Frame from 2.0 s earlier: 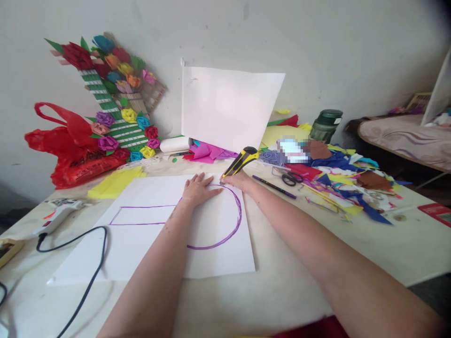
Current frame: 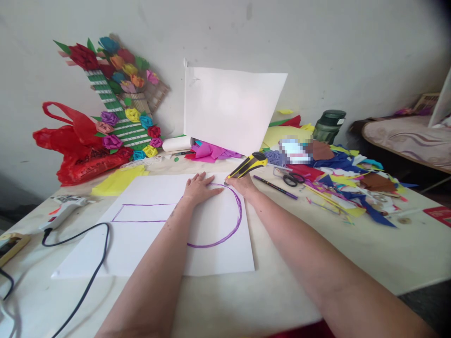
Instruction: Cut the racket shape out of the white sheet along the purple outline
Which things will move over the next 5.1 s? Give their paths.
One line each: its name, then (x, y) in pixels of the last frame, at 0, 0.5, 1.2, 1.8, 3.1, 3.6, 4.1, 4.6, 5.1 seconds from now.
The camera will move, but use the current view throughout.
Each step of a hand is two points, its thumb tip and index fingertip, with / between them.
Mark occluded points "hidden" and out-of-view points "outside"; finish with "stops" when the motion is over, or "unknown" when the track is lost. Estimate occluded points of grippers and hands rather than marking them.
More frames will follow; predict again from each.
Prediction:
white sheet with purple racket outline: (173, 214) (173, 214) (173, 214) (170, 213) (172, 200) (169, 201) (169, 190) (187, 184) (186, 186)
yellow and black utility knife: (248, 165) (250, 165) (252, 166) (246, 164) (243, 165) (244, 166) (247, 167) (256, 166) (253, 173)
right hand: (226, 180)/(226, 179) (229, 181)/(229, 180) (227, 170)/(227, 170) (224, 171)/(225, 171) (226, 173)/(228, 174) (225, 167)/(226, 166) (229, 166)/(230, 166) (233, 164)/(234, 163) (233, 170)/(233, 169)

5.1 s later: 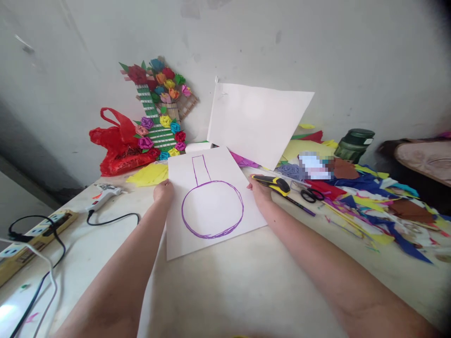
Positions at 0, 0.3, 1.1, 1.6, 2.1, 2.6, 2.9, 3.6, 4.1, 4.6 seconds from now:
yellow and black utility knife: (271, 183) (268, 187) (255, 172) (258, 172) (254, 174) (247, 173) (246, 174) (246, 174) (245, 174) (242, 170)
left hand: (172, 183)/(170, 181) (176, 184)/(172, 185) (224, 203)/(213, 189) (225, 204)/(225, 196) (225, 204)/(226, 199) (225, 204)/(226, 199) (225, 204)/(225, 198) (224, 202)/(224, 199) stops
right hand: (251, 178)/(251, 177) (251, 179)/(251, 178) (232, 177)/(233, 176) (233, 178)/(237, 181) (231, 179)/(233, 179) (226, 180)/(226, 180) stops

